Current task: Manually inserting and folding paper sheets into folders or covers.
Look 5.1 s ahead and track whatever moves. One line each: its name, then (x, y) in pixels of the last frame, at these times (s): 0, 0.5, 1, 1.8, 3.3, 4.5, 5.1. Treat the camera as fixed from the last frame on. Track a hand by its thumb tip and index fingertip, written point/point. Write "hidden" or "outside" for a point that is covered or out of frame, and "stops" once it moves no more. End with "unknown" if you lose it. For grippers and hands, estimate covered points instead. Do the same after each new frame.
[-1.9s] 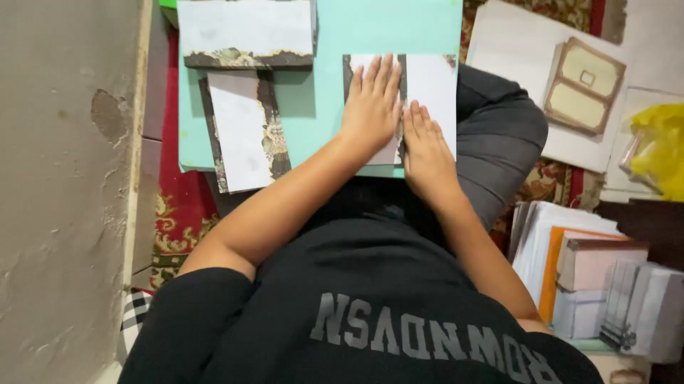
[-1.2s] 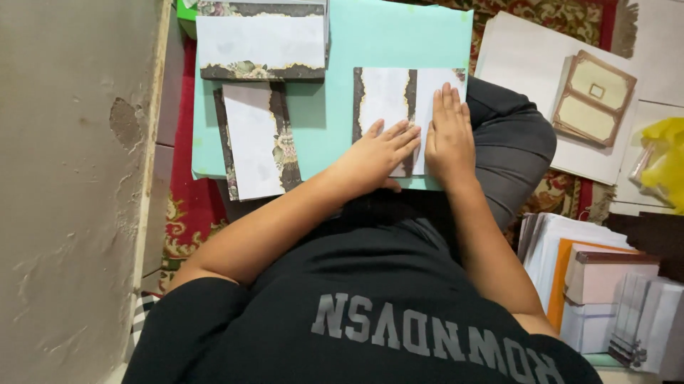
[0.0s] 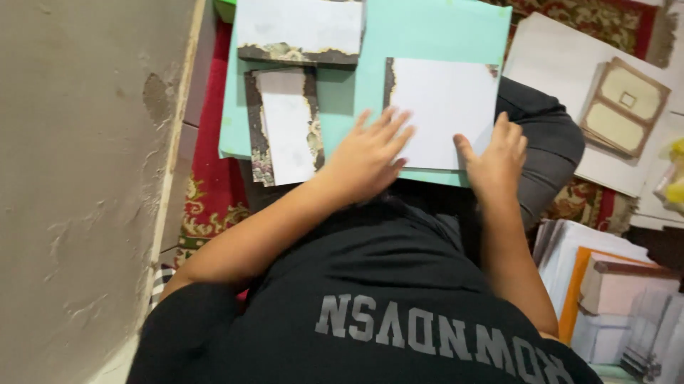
floral-bordered paper sheet: (440, 114) (443, 115) (441, 121) (439, 123) (419, 123) (408, 126) (408, 125)
left hand: (402, 162)/(415, 125) (447, 154)/(448, 112) (446, 156)/(451, 116) (445, 163)/(445, 117) (410, 116)/(400, 119) (433, 115)/(438, 81) (429, 112)/(430, 75)
right hand: (455, 140)/(502, 116) (464, 142)/(502, 115) (489, 137)/(498, 122) (495, 142)/(495, 123) (418, 174)/(427, 140) (435, 154)/(437, 118) (440, 125)/(444, 88)

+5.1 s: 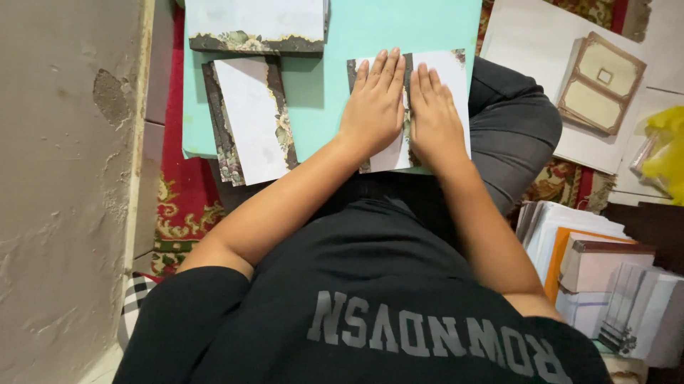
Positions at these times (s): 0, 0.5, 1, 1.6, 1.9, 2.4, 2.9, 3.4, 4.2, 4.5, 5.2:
floral-bordered paper sheet: (382, 113) (381, 113) (382, 113) (383, 113) (382, 114) (376, 118) (382, 117) (261, 112) (266, 122) stops
floral-bordered paper sheet: (438, 105) (438, 105) (438, 105) (438, 105) (438, 105) (438, 105) (438, 105) (438, 105) (422, 107) (422, 106) (446, 98)
stack of unfolded floral sheets: (410, 111) (410, 111) (410, 111) (410, 111) (410, 111) (410, 111) (410, 111) (410, 111) (410, 111) (420, 108) (444, 99)
left hand: (402, 98)/(400, 58) (401, 100)/(396, 59) (403, 101)/(399, 58) (404, 90)/(409, 45) (403, 87)/(406, 44) (408, 127)/(421, 104) (363, 175)/(406, 147) (283, 171)/(291, 140) (420, 147)/(426, 106) (421, 146)/(420, 102) (399, 108)/(352, 63)
right hand: (414, 110)/(415, 72) (415, 129)/(416, 92) (421, 149)/(419, 109) (423, 157)/(422, 118) (415, 118)/(416, 81) (412, 166)/(412, 127) (442, 121)/(459, 92) (445, 123)/(485, 93) (437, 132)/(477, 96) (458, 127)/(480, 95) (485, 125)/(490, 109)

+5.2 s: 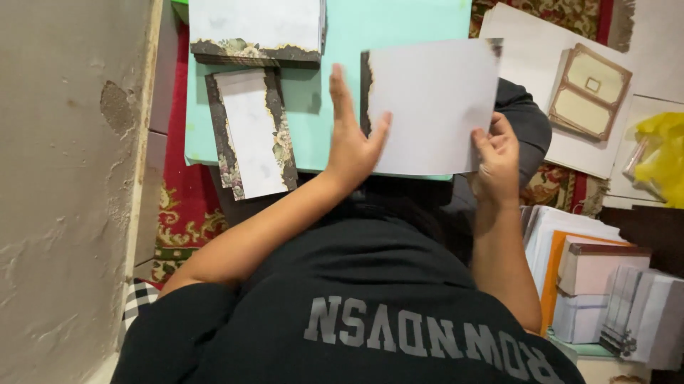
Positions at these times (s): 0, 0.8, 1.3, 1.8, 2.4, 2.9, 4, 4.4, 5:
floral-bordered paper sheet: (430, 109) (435, 107) (428, 107) (420, 105) (414, 109) (410, 114) stops
stack of unfolded floral sheets: (430, 109) (435, 107) (428, 107) (420, 105) (412, 109) (407, 115) stops
left hand: (387, 116)/(339, 73) (374, 115)/(376, 126) (380, 113)/(378, 127) (379, 112)/(375, 125) (376, 115)/(371, 127) (414, 131)/(417, 102) (419, 160)/(422, 108) stops
right hand: (475, 132)/(480, 116) (489, 130)/(488, 125) (491, 128)/(481, 121) (481, 127)/(475, 124) (471, 122)/(472, 123) (466, 122)/(466, 123) (472, 132)/(485, 113) (442, 151)/(477, 117) (476, 139)/(458, 119)

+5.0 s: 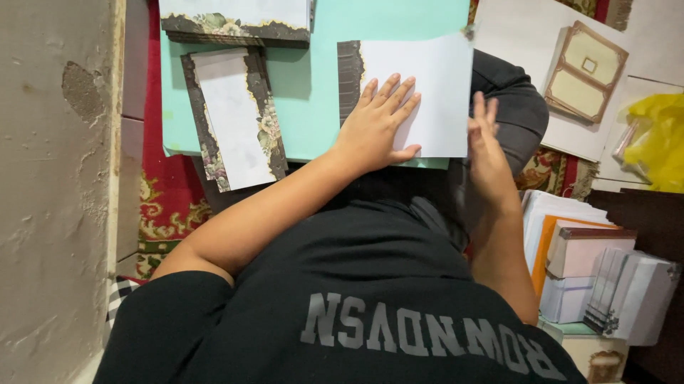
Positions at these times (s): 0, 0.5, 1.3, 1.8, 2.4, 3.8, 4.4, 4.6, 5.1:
floral-bordered paper sheet: (407, 98) (409, 97) (391, 98) (389, 98) (383, 99) (387, 85) stops
left hand: (415, 148)/(420, 94) (414, 150)/(418, 90) (391, 106)/(384, 107) (400, 96)/(394, 56) (399, 103)/(406, 65) (409, 63)/(407, 22) (409, 61)/(403, 21) (408, 60)/(403, 19) (408, 61)/(412, 19)
right hand: (477, 126)/(457, 105) (505, 118)/(435, 112) (399, 168)/(397, 127) (393, 175)/(387, 129) (414, 106)/(416, 67) (422, 82)/(424, 38) (423, 67)/(425, 26) (422, 114)/(424, 73) (418, 77)/(424, 37)

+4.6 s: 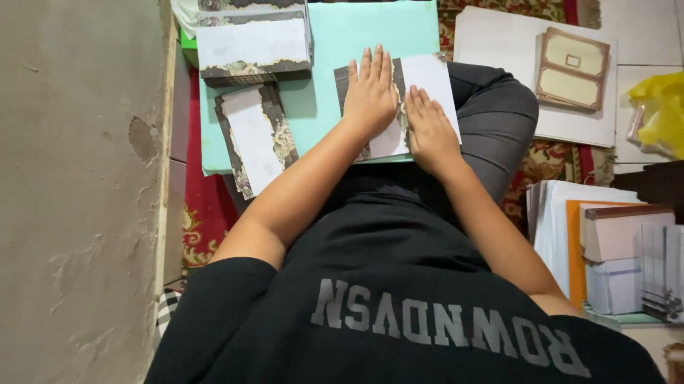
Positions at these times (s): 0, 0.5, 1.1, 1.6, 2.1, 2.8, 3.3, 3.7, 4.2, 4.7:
floral-bordered paper sheet: (379, 109) (377, 108) (375, 116) (298, 116) (267, 139) stops
floral-bordered paper sheet: (430, 96) (430, 96) (430, 96) (430, 96) (430, 96) (399, 107) (395, 107) (390, 108) (374, 112) (370, 113)
left hand: (393, 86)/(383, 54) (393, 87)/(391, 53) (396, 172)/(407, 118) (329, 162)/(343, 136) (343, 158)/(344, 133) (410, 146)/(400, 96) (409, 152)/(399, 97) (410, 152)/(400, 96) (372, 90)/(368, 51) (392, 109)/(396, 79)
right hand: (412, 129)/(407, 94) (403, 98)/(402, 65) (418, 130)/(418, 102) (423, 131)/(420, 101) (422, 131)/(456, 101) (445, 117)/(443, 99) (451, 121)/(423, 111) (460, 121)/(408, 120) (384, 160)/(397, 128) (388, 167)/(394, 128)

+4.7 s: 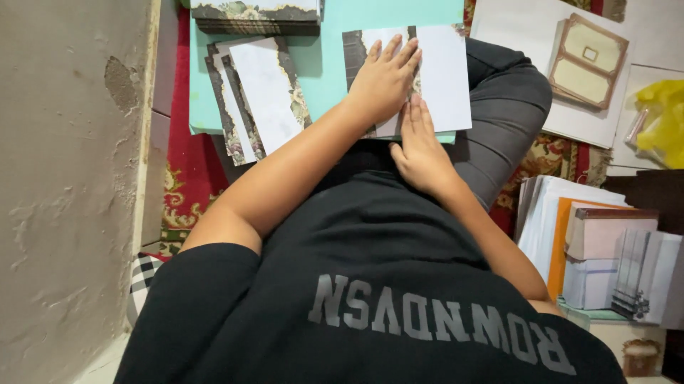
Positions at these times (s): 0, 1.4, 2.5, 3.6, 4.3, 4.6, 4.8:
left hand: (407, 83)/(416, 50) (410, 89)/(408, 50) (406, 72)/(413, 33) (409, 68)/(411, 27) (408, 61)/(407, 22) (408, 62)/(407, 23) (407, 63)/(415, 23)
right hand: (395, 145)/(407, 104) (424, 111)/(422, 77) (418, 123)/(413, 89) (412, 69)/(422, 32) (415, 75)/(421, 38) (419, 107)/(411, 70) (421, 76)/(421, 36)

